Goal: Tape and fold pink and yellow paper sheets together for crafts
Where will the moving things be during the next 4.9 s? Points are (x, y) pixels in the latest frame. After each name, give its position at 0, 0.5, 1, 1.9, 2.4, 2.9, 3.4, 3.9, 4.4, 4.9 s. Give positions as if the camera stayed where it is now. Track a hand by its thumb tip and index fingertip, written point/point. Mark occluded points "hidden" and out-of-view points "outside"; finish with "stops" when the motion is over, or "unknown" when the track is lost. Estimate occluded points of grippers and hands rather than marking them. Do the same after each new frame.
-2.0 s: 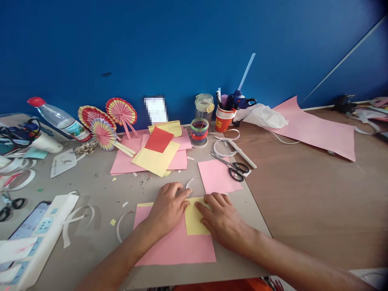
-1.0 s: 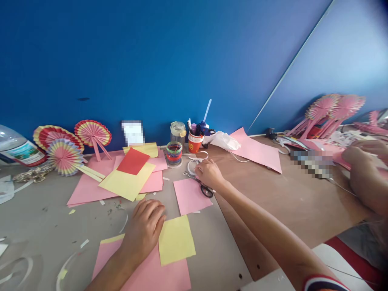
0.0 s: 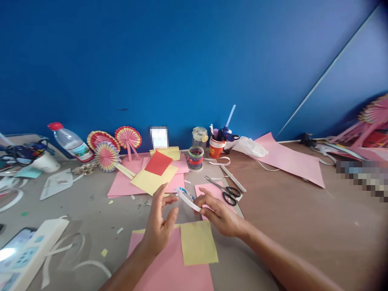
white tape roll: (189, 200) (187, 208) (186, 211) (190, 211) (190, 203) (180, 201) (185, 202) (191, 212) (196, 210) (195, 209)
left hand: (173, 206)/(167, 186) (172, 205)/(179, 200) (174, 206)/(178, 207) (181, 216)/(187, 224) (186, 219)/(192, 221) (167, 198)/(173, 201) (177, 208)/(183, 217) (183, 218)/(188, 210) (183, 212)/(182, 213) (184, 213)/(181, 218)
right hand: (201, 209)/(199, 214) (191, 216)/(192, 222) (200, 218)/(191, 219) (201, 195)/(202, 206) (198, 188)/(197, 195) (195, 202)/(192, 194) (202, 208)/(196, 197) (193, 220)/(188, 220) (199, 221)/(194, 221) (196, 221)/(194, 221)

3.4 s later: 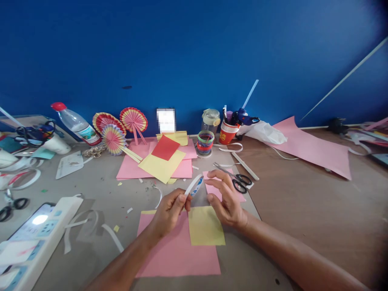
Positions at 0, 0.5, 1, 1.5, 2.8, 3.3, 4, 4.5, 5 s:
white tape roll: (194, 188) (200, 198) (205, 196) (204, 195) (216, 187) (215, 189) (214, 191) (229, 201) (252, 261)
left hand: (186, 194)/(191, 202) (191, 203)/(197, 195) (192, 197)/(190, 198) (192, 199)/(189, 202) (190, 201)/(186, 208) (189, 199)/(186, 207) (191, 200)/(187, 207) (192, 200)/(189, 206) (215, 209)/(212, 212)
right hand: (212, 195)/(206, 184) (203, 207)/(197, 205) (208, 207)/(203, 207) (205, 207)/(203, 207) (221, 199)/(220, 204) (230, 204)/(219, 205) (226, 203)/(221, 208) (232, 212)/(225, 210) (260, 275)/(234, 243)

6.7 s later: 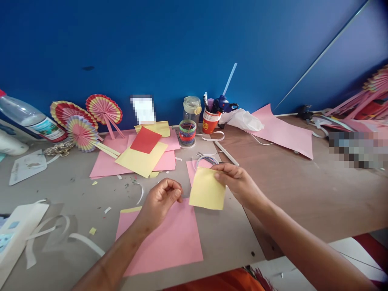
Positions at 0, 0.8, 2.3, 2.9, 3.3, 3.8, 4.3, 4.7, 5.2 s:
small yellow paper square: (208, 189) (192, 218) (191, 221) (191, 221) (190, 221) (190, 221) (190, 221) (191, 220) (187, 220)
left hand: (180, 189)/(178, 193) (166, 222)/(173, 223) (168, 222)/(177, 214) stops
right hand: (213, 174)/(208, 173) (193, 197)/(187, 191) (192, 199)/(187, 195) (192, 198)/(187, 195) (194, 200)/(189, 195) (202, 199)/(196, 195) (202, 198)/(196, 195) (201, 198)/(196, 195) (191, 210)/(183, 212)

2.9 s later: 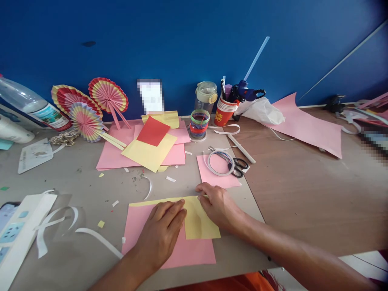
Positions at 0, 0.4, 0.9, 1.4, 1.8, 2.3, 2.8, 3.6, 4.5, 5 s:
right hand: (204, 196)/(197, 192) (205, 197)/(200, 192) (214, 197)/(207, 192) (214, 196)/(207, 192) (213, 196)/(207, 192) (203, 209)/(194, 210) (200, 209)/(187, 204) (196, 210)/(183, 194) (225, 188)/(213, 187) (211, 196)/(207, 198)

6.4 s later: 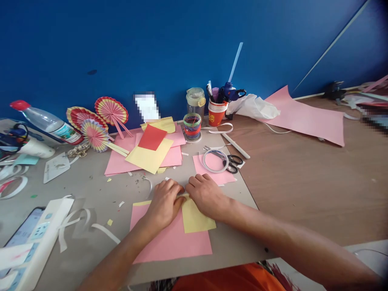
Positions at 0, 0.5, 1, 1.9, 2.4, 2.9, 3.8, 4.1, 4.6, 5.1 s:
small yellow paper square: (198, 215) (198, 215) (198, 215) (195, 210) (179, 169) (177, 172) (181, 196) (181, 200) (181, 200) (181, 196)
left hand: (180, 195)/(182, 196) (180, 195)/(182, 197) (175, 192)/(180, 192) (175, 192)/(179, 192) (168, 183)/(172, 182) (166, 180)/(167, 184) (163, 186)/(166, 181) (162, 188)/(167, 184) stops
right hand: (194, 192)/(191, 193) (217, 212)/(202, 212) (216, 208)/(210, 214) (210, 211)/(209, 218) (193, 164)/(196, 169) (189, 176)/(190, 174) (200, 181)/(188, 175) (196, 179)/(184, 177) (196, 183)/(184, 180) (196, 182)/(184, 180)

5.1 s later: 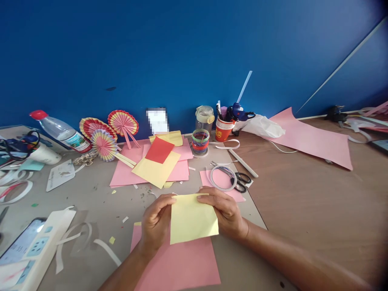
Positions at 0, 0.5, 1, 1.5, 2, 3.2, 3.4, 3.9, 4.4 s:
small yellow paper square: (193, 218) (193, 217) (191, 189) (195, 190) stops
white tape roll: (223, 178) (223, 178) (223, 178) (223, 178) (223, 178) (223, 178) (223, 176) (235, 159) (204, 200)
left hand: (173, 205)/(175, 203) (176, 207)/(177, 206) (168, 197)/(167, 192) (138, 184)/(136, 180) (126, 228)/(133, 224) (187, 211)/(192, 211) (185, 211)/(190, 213) (188, 214)/(194, 218) (185, 208)/(191, 204)
right hand: (208, 203)/(198, 201) (209, 201)/(198, 201) (212, 187)/(201, 184) (212, 182)/(199, 180) (217, 183)/(206, 176) (235, 179)/(228, 183) (219, 192)/(220, 191) (246, 173)/(245, 177) (219, 213)/(219, 218)

